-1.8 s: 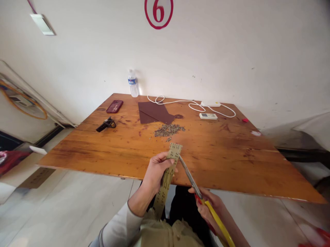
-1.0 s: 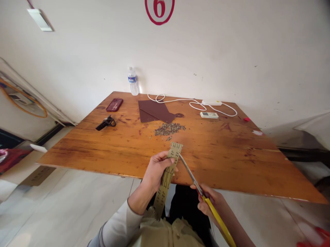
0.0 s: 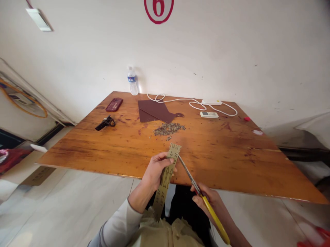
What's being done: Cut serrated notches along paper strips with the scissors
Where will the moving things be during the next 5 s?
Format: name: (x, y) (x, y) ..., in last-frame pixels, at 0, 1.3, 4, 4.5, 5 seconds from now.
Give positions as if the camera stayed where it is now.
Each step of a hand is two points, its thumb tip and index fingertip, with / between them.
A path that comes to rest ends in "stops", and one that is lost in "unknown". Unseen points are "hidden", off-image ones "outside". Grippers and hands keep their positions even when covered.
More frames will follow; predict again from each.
scissors with red and yellow handles: (200, 192) (193, 190) hidden hidden (194, 193)
right hand: (191, 194)/(190, 193) (186, 190)/(183, 190) unknown

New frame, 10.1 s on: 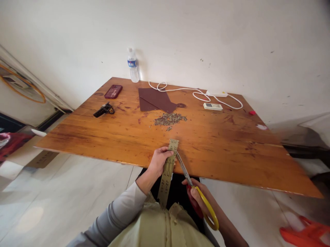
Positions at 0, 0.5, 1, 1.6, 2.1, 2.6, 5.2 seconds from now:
tan printed sandpaper strip: (168, 172) (168, 172) (168, 172) (168, 170) (157, 172) hidden (160, 208)
scissors with red and yellow handles: (192, 185) (191, 184) (190, 183) (189, 185) (207, 182) (200, 180) hidden
left hand: (176, 153)/(172, 152) (176, 153)/(172, 153) (174, 151)/(169, 150) (176, 155)/(171, 153) (175, 169)/(180, 174) (167, 133)/(173, 132) (164, 192)/(161, 192)

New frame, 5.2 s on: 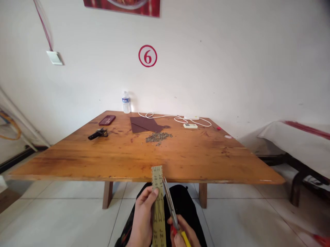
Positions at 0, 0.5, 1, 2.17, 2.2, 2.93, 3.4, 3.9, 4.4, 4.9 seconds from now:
tan printed sandpaper strip: (158, 209) (156, 233) (159, 246) (157, 243) (157, 243) (157, 243) (158, 241) (160, 238) (161, 224) (160, 169)
scissors with red and yellow handles: hidden outside outside outside outside outside outside outside (193, 246) (175, 182)
left hand: (161, 188)/(157, 196) (160, 200)/(157, 201) (167, 204)/(162, 211) (167, 207)/(161, 212) (167, 207)/(161, 212) (168, 209)/(162, 215) (168, 207)/(161, 215) (167, 205)/(162, 214) (168, 195)/(163, 201) (166, 154)/(161, 156)

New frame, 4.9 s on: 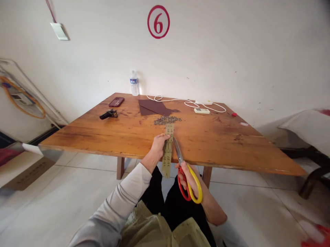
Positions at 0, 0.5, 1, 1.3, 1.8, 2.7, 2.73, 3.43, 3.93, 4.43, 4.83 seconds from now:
scissors with red and yellow handles: (182, 163) (185, 165) (190, 166) (190, 166) (189, 167) (184, 168) (184, 168) (188, 169) (188, 168) stops
right hand: (181, 161)/(176, 168) (184, 163)/(179, 170) (185, 164)/(184, 171) (185, 164)/(185, 172) (184, 166)/(185, 173) (181, 165)/(180, 174) (180, 165)/(180, 174) (182, 170)/(181, 173) (185, 167)/(181, 171) (187, 165)/(182, 170) (187, 164)/(184, 171)

